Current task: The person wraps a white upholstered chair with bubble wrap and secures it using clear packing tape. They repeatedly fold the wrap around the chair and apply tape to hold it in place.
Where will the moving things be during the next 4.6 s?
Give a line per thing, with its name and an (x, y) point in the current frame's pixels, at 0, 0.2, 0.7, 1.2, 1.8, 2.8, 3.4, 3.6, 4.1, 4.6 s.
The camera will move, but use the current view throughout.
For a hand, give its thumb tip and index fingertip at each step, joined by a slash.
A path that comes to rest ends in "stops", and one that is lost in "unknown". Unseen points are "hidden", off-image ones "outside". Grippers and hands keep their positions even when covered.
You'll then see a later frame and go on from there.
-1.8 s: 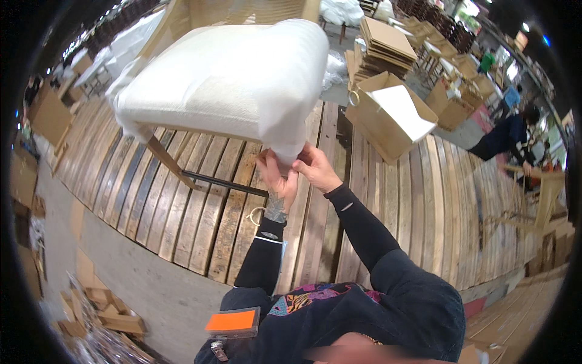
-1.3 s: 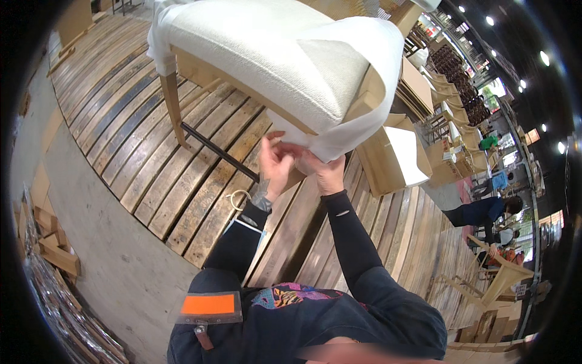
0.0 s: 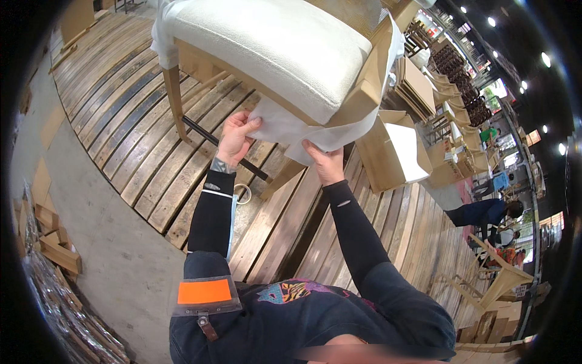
white foam wrap sheet: (314, 132) (317, 133) (330, 129) (332, 131) (337, 124) (374, 100) (309, 64) (282, 64) (317, 37) (315, 46)
left hand: (258, 120)/(258, 113) (264, 120)/(266, 115) (291, 153)/(285, 152) (327, 161)/(326, 153) (327, 164)/(328, 149) (323, 138)/(288, 109) (299, 129)/(304, 121) (302, 123)/(313, 123) (308, 111)/(321, 126) (263, 126)/(274, 114)
right hand: (304, 144)/(313, 131) (305, 141)/(311, 131) (301, 139)/(309, 128) (312, 146)/(307, 132) (370, 120)/(370, 105) (386, 118)/(382, 119) (277, 122)/(288, 111) (368, 174)/(409, 144) (310, 163)/(315, 162) (303, 141)/(306, 128)

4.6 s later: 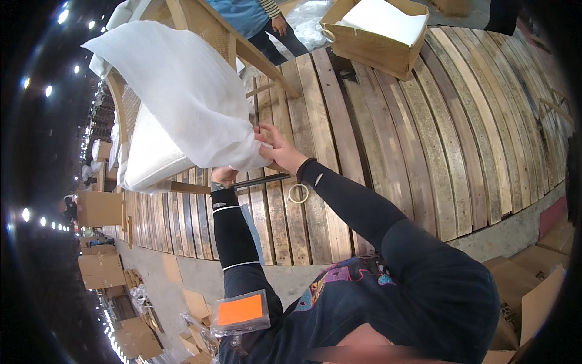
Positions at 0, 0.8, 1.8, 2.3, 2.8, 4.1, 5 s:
white foam wrap sheet: (186, 96) (206, 74) (203, 79) (204, 86) (195, 86) (224, 98) (222, 129)
left hand: (232, 164)/(235, 144) (259, 157)/(271, 132) (246, 159)/(256, 136) (251, 158)/(257, 137) (265, 149)/(264, 146) (280, 172)/(298, 155) (235, 163)/(229, 162)
right hand: (257, 146)/(257, 130) (252, 145)/(248, 146) (273, 140)/(263, 135) (299, 161)/(297, 155) (266, 151)/(268, 152) (259, 166)/(262, 148) (292, 174)/(294, 160)

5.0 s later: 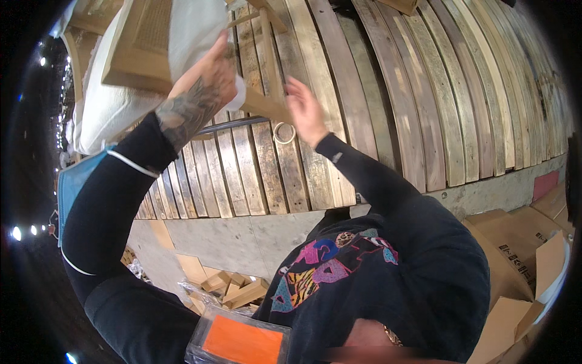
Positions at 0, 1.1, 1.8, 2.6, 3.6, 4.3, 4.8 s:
white foam wrap sheet: (195, 41) outside outside (229, 13) outside outside outside
roll of tape: (285, 133) (297, 142) (318, 106) (337, 211) hidden hidden (269, 72)
left hand: (215, 84)/(206, 84) (249, 41)/(241, 37) (240, 54)/(230, 54) (245, 32)/(233, 35) (241, 55)/(229, 59) (253, 79)/(237, 67) (242, 78)/(230, 67)
right hand: (289, 98)/(291, 81) (299, 135)/(295, 128) (292, 91)/(294, 92) (316, 214)/(315, 212) (260, 78)/(264, 75) (253, 77)/(261, 63) (254, 74)/(255, 58)

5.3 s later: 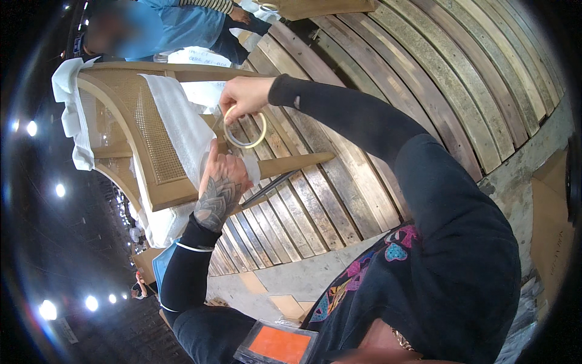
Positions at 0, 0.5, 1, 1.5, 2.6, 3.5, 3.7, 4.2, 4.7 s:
white foam wrap sheet: (182, 127) (183, 130) (189, 126) (197, 131) (193, 130) (188, 130) (187, 129) (192, 134) (206, 141)
roll of tape: (245, 126) (248, 137) (251, 147) (254, 157) (278, 216) (245, 111) (225, 128) (239, 170) (253, 206)
left hand: (249, 186)/(232, 173) (247, 188)/(236, 163) (252, 177)/(238, 164) (252, 182)/(239, 169) (253, 183)/(238, 167) (250, 180)/(237, 174) (247, 184)/(237, 175) (245, 177)/(241, 164) (266, 224)/(253, 220)
right hand: (228, 127)/(233, 119) (225, 177)/(229, 174) (241, 154)/(246, 153) (269, 216)/(264, 184) (285, 223)/(283, 225) (243, 97)/(241, 107) (218, 117)/(219, 124) (223, 178)/(224, 184) (226, 174)/(230, 179)

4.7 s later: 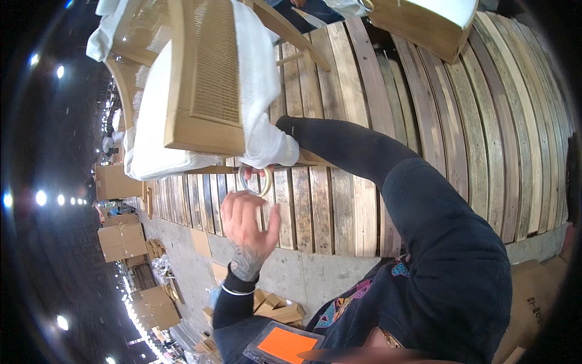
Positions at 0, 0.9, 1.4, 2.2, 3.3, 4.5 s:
roll of tape: (256, 179) (294, 165) (326, 153) (340, 200) (380, 249) (347, 241)
left hand: (281, 211)/(270, 202) (377, 177)/(373, 169) (305, 169)/(277, 169) (327, 186)/(318, 181) (389, 248)/(386, 242) (303, 118)/(266, 113)
right hand: (245, 134)/(245, 140) (307, 160)/(318, 141) (308, 134)/(312, 128) (337, 160)/(335, 164) (381, 243)/(384, 239) (283, 69)/(270, 74)

